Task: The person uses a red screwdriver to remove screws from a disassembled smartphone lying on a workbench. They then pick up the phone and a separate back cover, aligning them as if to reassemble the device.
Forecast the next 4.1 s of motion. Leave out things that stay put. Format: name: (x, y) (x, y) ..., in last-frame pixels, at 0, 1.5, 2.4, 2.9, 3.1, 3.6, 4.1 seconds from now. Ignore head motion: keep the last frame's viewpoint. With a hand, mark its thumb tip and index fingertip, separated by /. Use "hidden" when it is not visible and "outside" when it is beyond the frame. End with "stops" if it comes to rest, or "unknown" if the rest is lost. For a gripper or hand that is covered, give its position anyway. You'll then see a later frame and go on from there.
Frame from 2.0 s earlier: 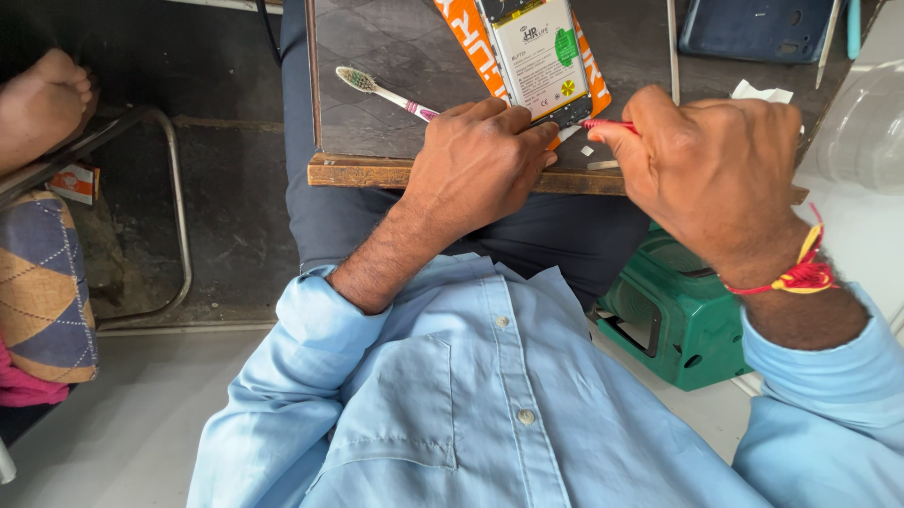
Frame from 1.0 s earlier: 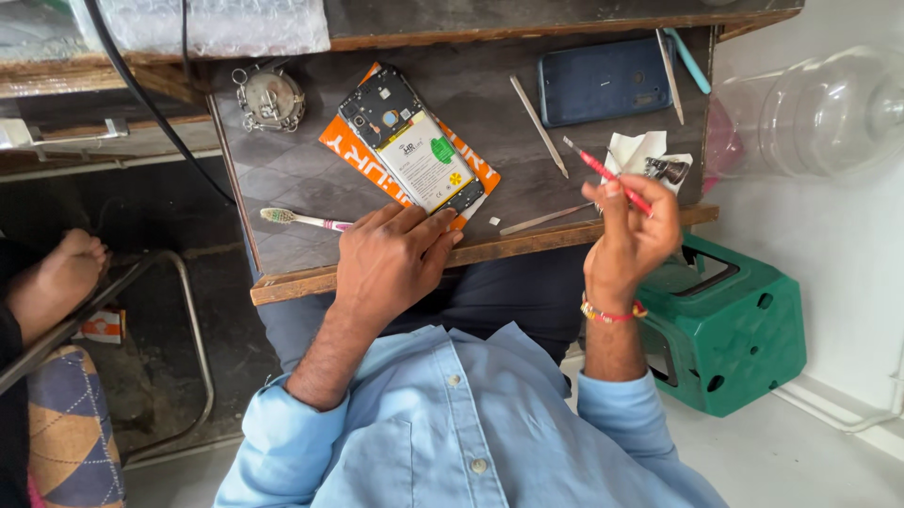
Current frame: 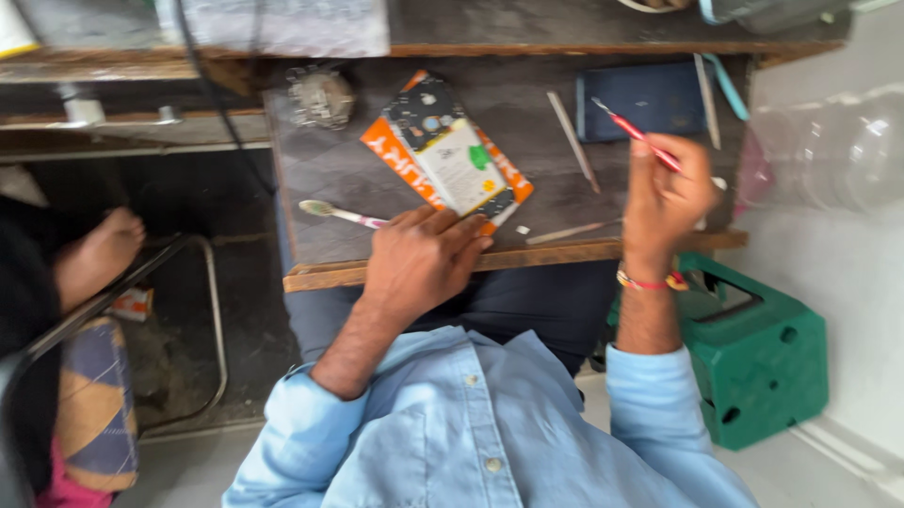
red screwdriver: (638, 137) (565, 211) stops
left hand: (484, 243)/(477, 222) (438, 210)/(387, 97) (441, 214)/(388, 102) (442, 214)/(386, 106) (441, 213)/(386, 105) (441, 215)/(385, 104) (461, 224)/(464, 176)
right hand: (642, 141)/(650, 140) (574, 211)/(577, 208) (585, 205)/(589, 207) (580, 206)/(584, 208) stops

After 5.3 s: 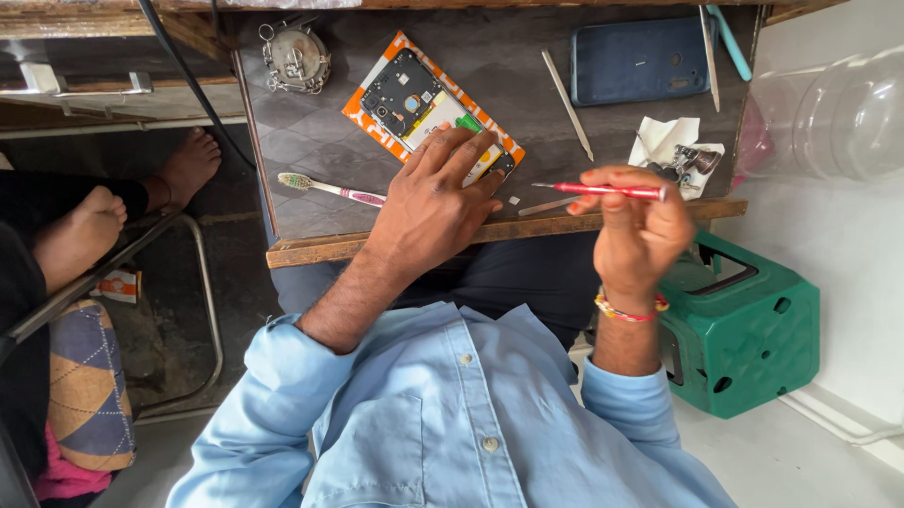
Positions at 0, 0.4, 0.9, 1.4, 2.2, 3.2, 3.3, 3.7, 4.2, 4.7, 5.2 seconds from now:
red screwdriver: (602, 189) (565, 177) (558, 175) (543, 182) (522, 164) (507, 167) (512, 166) (526, 160) (558, 175) (585, 188) (557, 204)
right hand: (611, 189)/(614, 172) (568, 182)/(597, 161) (558, 179)/(582, 160) (530, 181)/(560, 179) (510, 176)/(552, 163) (512, 181)/(526, 163) (507, 180)/(539, 168) (537, 183)/(537, 142) (524, 167)/(574, 176) (592, 181)/(593, 196) (564, 199)/(561, 209)

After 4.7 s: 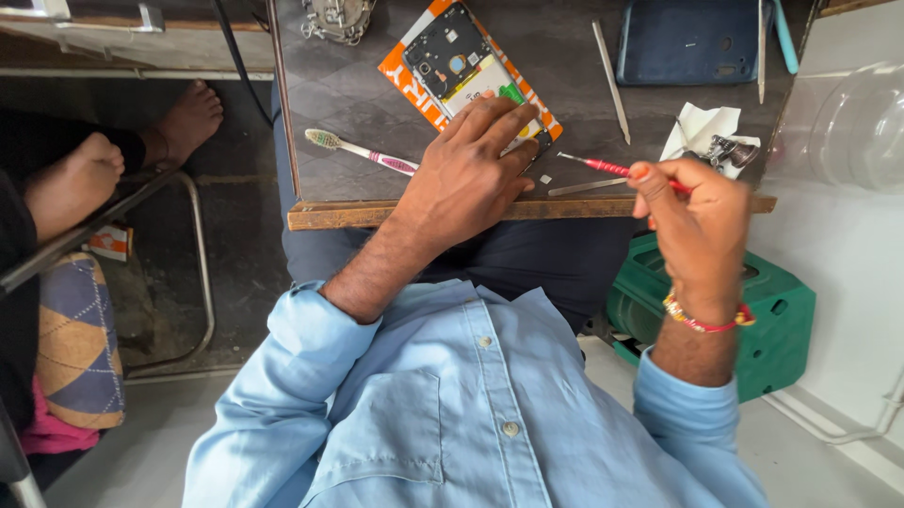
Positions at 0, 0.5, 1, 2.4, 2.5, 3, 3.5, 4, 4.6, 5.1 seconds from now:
red screwdriver: (626, 172) (595, 186) (668, 226) (549, 189) (547, 187) (540, 181) (568, 205) (577, 244) (566, 251) (564, 251)
left hand: (526, 188)/(533, 148) (535, 185)/(530, 160) (481, 230)/(457, 223) (500, 245)/(477, 237) (500, 245)/(477, 237) (498, 244)/(475, 235) (496, 242)/(475, 234) (484, 248)/(463, 242) (485, 258)/(465, 248) (485, 259)/(465, 249)
right hand: (636, 164)/(632, 181) (604, 181)/(597, 192) (676, 236)/(689, 230) (557, 194)/(580, 181) (556, 192)/(579, 179) (545, 184)/(564, 172) (594, 200)/(612, 189) (608, 251)/(631, 230) (593, 257)/(619, 238) (592, 257)/(617, 240)

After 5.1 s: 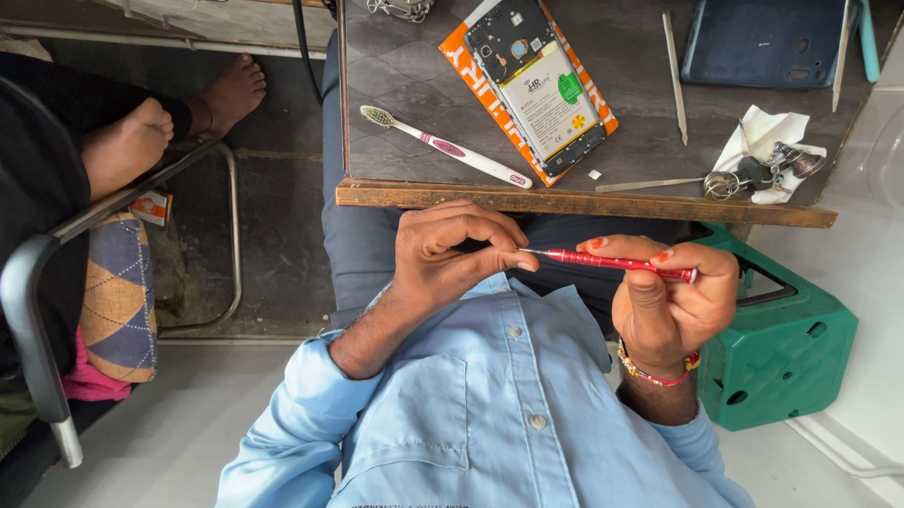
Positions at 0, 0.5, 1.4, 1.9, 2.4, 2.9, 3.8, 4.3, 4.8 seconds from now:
red screwdriver: (610, 262) (609, 265) (609, 250) (681, 161) outside outside outside outside (697, 5)
left hand: (527, 264)/(507, 253) (528, 265)/(509, 254) (528, 261)/(508, 249) (525, 192)/(516, 159) (534, 90)/(520, 27) (534, 81)/(517, 25) (541, 85)/(524, 32) (534, 126)/(512, 112) (558, 94)/(555, 51)
right hand: (642, 273)/(669, 256) (643, 273)/(670, 257) (637, 256)/(662, 240) (712, 166)/(748, 143) outside outside outside (611, 1)/outside (576, 16)/outside

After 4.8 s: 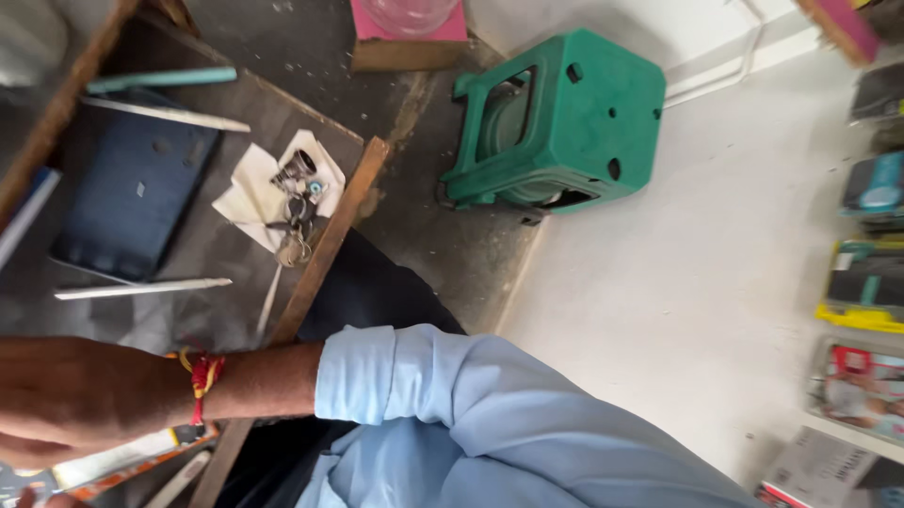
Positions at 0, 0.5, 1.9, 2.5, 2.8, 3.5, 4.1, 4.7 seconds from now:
red screwdriver: (27, 377) (114, 318) (18, 363) (24, 356) (24, 356) (27, 347) (52, 319) (62, 314)
opened smartphone with exposed battery: (99, 463) (99, 463) (99, 463) (99, 463) (99, 463) (99, 463) (64, 422) (143, 360)
left hand: (141, 387)/(96, 375) (160, 399)/(132, 392) (85, 420)/outside (87, 418)/outside (91, 415)/outside (85, 420)/outside (75, 439)/outside (78, 431)/outside
right hand: (14, 421)/outside (103, 341)/(96, 274) (31, 355)/(3, 329) (34, 346)/(9, 322) (30, 346)/(9, 320) (27, 340)/(20, 309) (45, 315)/(50, 267) (47, 306)/(55, 262)

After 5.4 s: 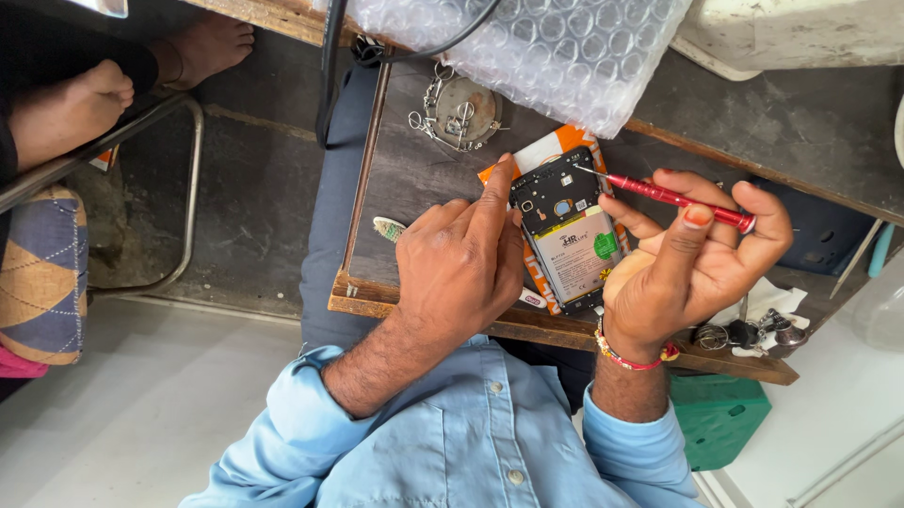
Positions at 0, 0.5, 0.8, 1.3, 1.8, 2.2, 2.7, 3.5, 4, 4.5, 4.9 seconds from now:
red screwdriver: (668, 198) (675, 208) (691, 213) (670, 207) (662, 206) (658, 217) (653, 217) (633, 280) (611, 401) (549, 406) (545, 383)
left hand: (511, 219)/(504, 153) (513, 215)/(507, 151) (514, 209)/(508, 145) (515, 206)/(509, 143) (513, 212)/(509, 147) (514, 221)/(519, 159) (514, 226)/(522, 168) (550, 265)/(549, 239) (506, 399)/(491, 395) (498, 390)/(496, 391) (501, 384)/(497, 380)
right hand: (702, 207)/(744, 192) (707, 217)/(747, 205) (723, 219)/(763, 213) (699, 215)/(735, 206) (689, 215)/(721, 207) (682, 226)/(716, 219) (668, 223)/(702, 226) (668, 297)/(695, 278) (644, 386)/(648, 350) (508, 394)/(516, 388) (514, 375)/(516, 372)

